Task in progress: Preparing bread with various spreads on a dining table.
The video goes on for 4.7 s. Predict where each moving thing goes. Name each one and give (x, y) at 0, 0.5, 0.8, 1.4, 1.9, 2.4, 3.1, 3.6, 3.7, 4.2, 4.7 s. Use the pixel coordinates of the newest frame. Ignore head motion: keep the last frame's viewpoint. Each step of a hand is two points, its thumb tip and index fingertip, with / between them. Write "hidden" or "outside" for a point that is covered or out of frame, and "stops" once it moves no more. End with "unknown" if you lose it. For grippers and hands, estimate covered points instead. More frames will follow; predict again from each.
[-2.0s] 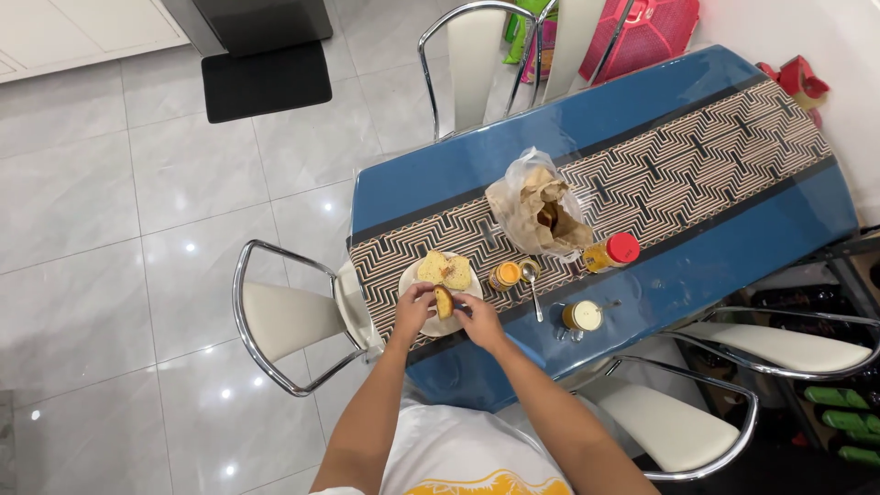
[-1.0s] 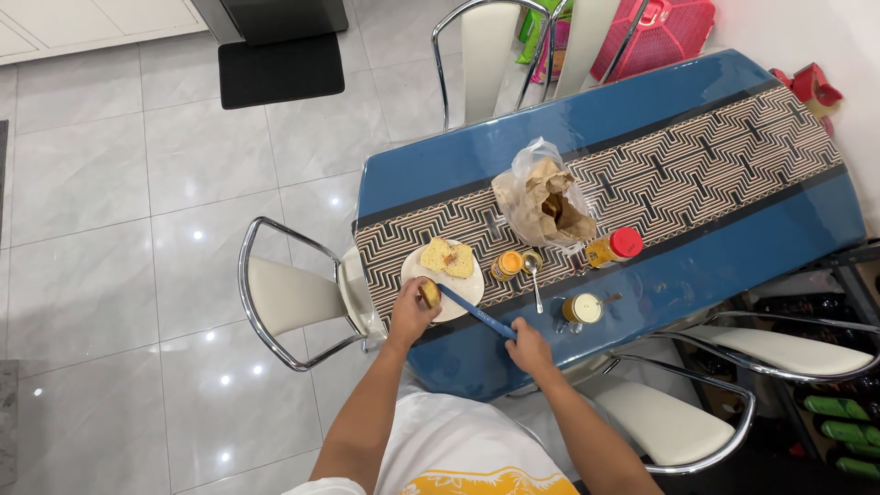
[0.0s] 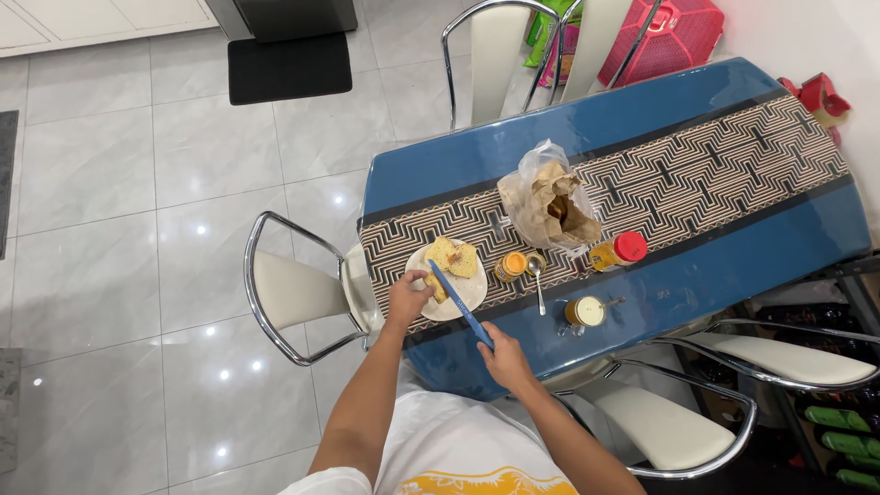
left hand: (433, 291)/(427, 280) (443, 310)/(429, 278) (441, 303)/(425, 273) (436, 294)/(420, 270) stops
right hand: (479, 343)/(483, 322) (478, 346)/(481, 326) (478, 342)/(481, 321) (477, 352)/(478, 326) (472, 346)/(471, 317) (469, 340)/(466, 311) (475, 347)/(471, 320) (475, 348)/(472, 320) (475, 346)/(471, 320) (471, 345)/(468, 319) (468, 344)/(465, 319)

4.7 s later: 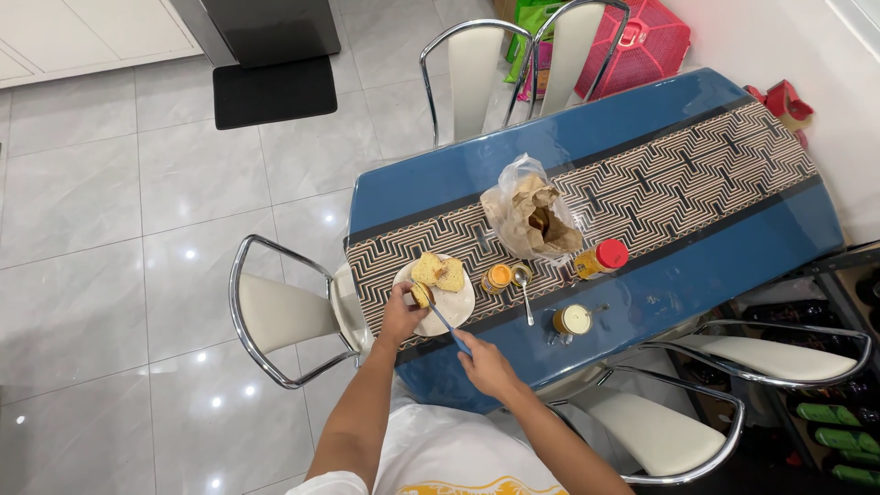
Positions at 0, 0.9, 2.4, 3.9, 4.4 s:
blue knife: (448, 327) (448, 333) (457, 339) (480, 340) (504, 354)
plain bread roll half: hidden hidden (424, 293) (436, 307) (436, 307)
left hand: (428, 308)/(411, 285) (427, 308)/(406, 284) (422, 308)/(401, 286) (404, 305)/(395, 290) (419, 301)/(407, 277)
right hand: (459, 354)/(455, 329) (460, 357)/(454, 332) (478, 378)/(473, 353) (500, 384)/(497, 357) (507, 372)/(512, 347)

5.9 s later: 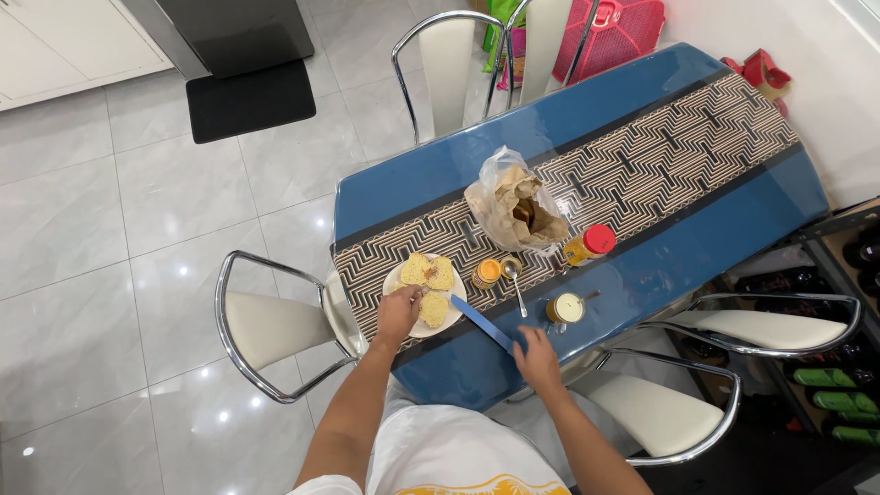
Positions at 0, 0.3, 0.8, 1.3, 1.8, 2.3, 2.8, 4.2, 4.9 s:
metal spoon: (517, 287) (513, 282) (529, 288) (513, 275) (503, 270) (495, 269) (493, 272) (431, 310) (434, 319)
left hand: (420, 299)/(421, 289) (417, 298)/(410, 284) (398, 291)/(387, 275) (457, 289)/(451, 265) (483, 302)/(474, 266) (489, 307)/(466, 264) (492, 307)/(473, 268) (404, 312)/(390, 294) (412, 307)/(416, 306)
right hand: (515, 343)/(521, 326) (506, 303)/(521, 290) (522, 296)/(530, 293) (529, 289)/(527, 287) (506, 280)/(508, 274) (502, 284)/(503, 280) (502, 284)/(499, 283) (445, 337)/(439, 333) (443, 336)/(442, 330)

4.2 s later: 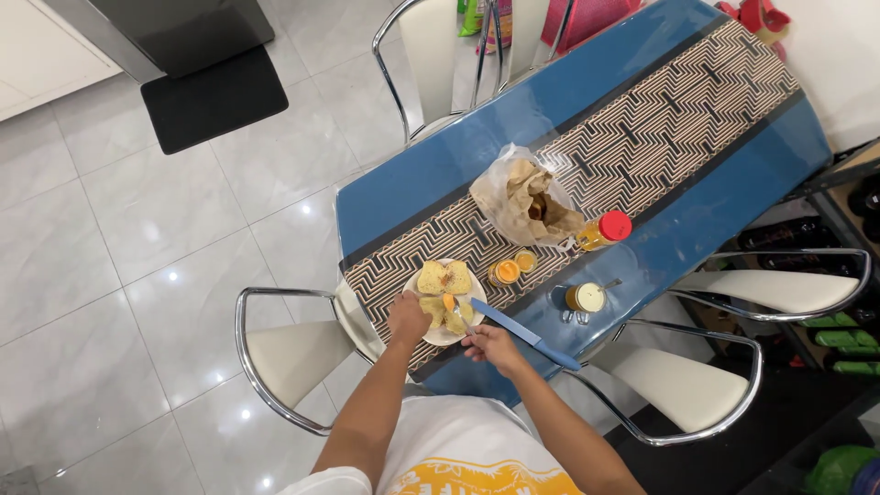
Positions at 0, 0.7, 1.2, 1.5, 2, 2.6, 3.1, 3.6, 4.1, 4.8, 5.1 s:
metal spoon: (461, 318) (465, 324) (451, 332) (450, 334) (483, 324) (522, 281) (514, 283) (522, 279) (490, 301) (449, 333) (450, 333)
bread roll piece: (430, 309) (445, 317) (427, 321) (421, 320) (423, 320) (424, 323) (424, 327) (422, 330) (415, 327) (415, 323) (417, 320)
left hand: (428, 317)/(410, 300) (435, 311)/(437, 307) (438, 320)/(428, 304) (436, 318)/(426, 306) (424, 318)/(413, 301) (430, 329)/(415, 300) (434, 330)/(418, 300) (433, 330)/(418, 302) (423, 326)/(412, 297) (427, 323)/(412, 301) (433, 317)/(420, 302)
right hand: (473, 336)/(466, 332) (472, 338)/(470, 330) (459, 354)/(456, 338) (458, 360)/(458, 346) (490, 345)/(486, 337) (533, 289)/(533, 287) (518, 285)/(518, 285) (534, 278)/(529, 280) (511, 312)/(504, 308) (459, 350)/(457, 336) (461, 355)/(455, 338)

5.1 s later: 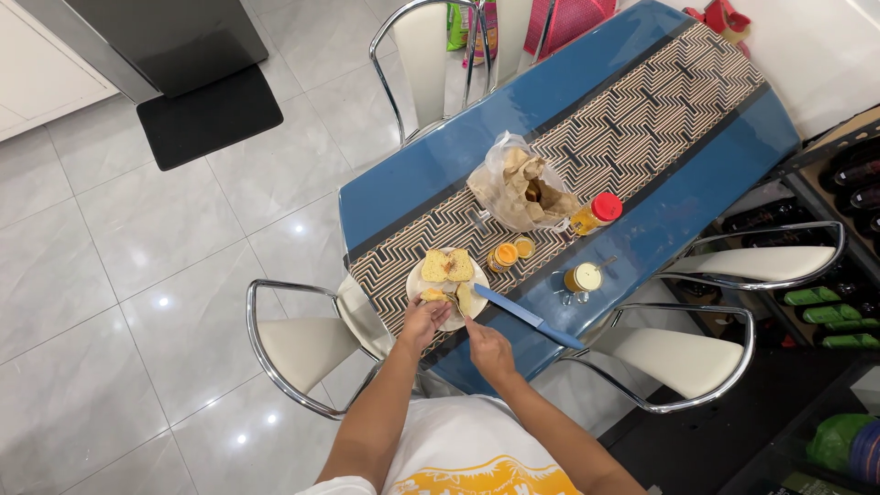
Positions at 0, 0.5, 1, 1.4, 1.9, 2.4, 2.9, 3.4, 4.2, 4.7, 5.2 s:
metal spoon: (462, 312) (483, 311) (490, 299) (494, 288) (496, 285) (507, 265) (495, 272) (489, 283) (507, 274) (505, 284) (489, 280)
bread roll piece: (433, 296) (427, 294) (435, 286) (449, 281) (455, 277) (458, 275) (464, 272) (462, 271) (468, 272) (451, 265) (458, 266)
left hand: (442, 302)/(428, 290) (433, 309)/(413, 286) (431, 301)/(424, 272) (433, 284)/(450, 259) (434, 264)/(465, 255) (445, 259)/(482, 264) (452, 254)/(488, 264) (452, 255)/(487, 268) (456, 255)/(482, 268) (438, 254)/(466, 264) (444, 253)/(468, 264)
right hand: (473, 333)/(467, 317) (495, 323)/(491, 314) (506, 316)/(500, 309) (519, 295)/(510, 289) (519, 297)/(515, 284) (530, 275)/(526, 266) (525, 285)/(512, 270) (520, 293)/(506, 282) (531, 285)/(521, 272) (539, 299)/(522, 286) (526, 299)/(511, 284)

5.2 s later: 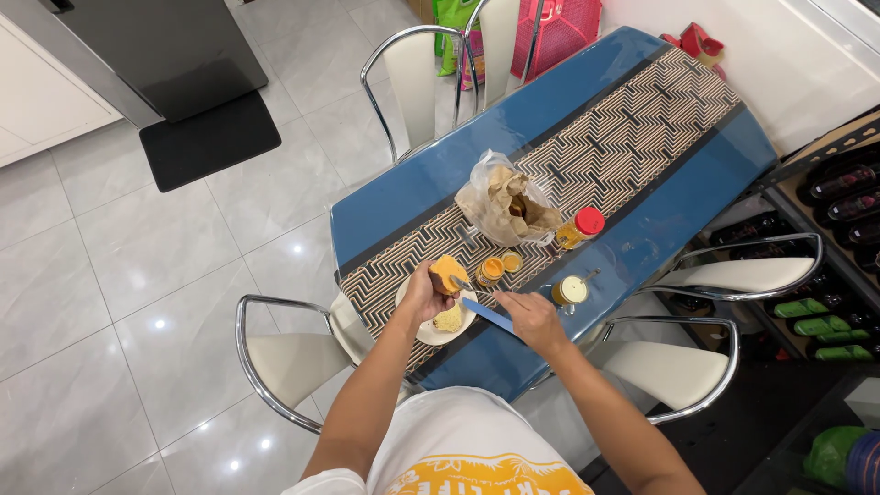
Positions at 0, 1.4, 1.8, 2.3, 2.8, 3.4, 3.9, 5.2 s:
metal spoon: (477, 287) (519, 278) (482, 310) (528, 268) (515, 261) (513, 260) (520, 258) (502, 275)
bread roll piece: (448, 275) (440, 283) (415, 309) (429, 298) (447, 291) (481, 276) (481, 278) (469, 278)
left hand: (435, 263)/(458, 273) (424, 268)/(447, 279) (402, 301)/(418, 306) (415, 288)/(431, 292) (433, 282)/(449, 285) (464, 274)/(487, 271) (463, 274)/(486, 271) (451, 267)/(478, 269)
right hand: (513, 306)/(497, 291) (538, 292)/(532, 285) (482, 324)/(481, 328) (533, 278)/(536, 271) (527, 273)/(523, 270) (524, 272)/(524, 271) (533, 257)/(531, 259) (513, 288)/(510, 280)

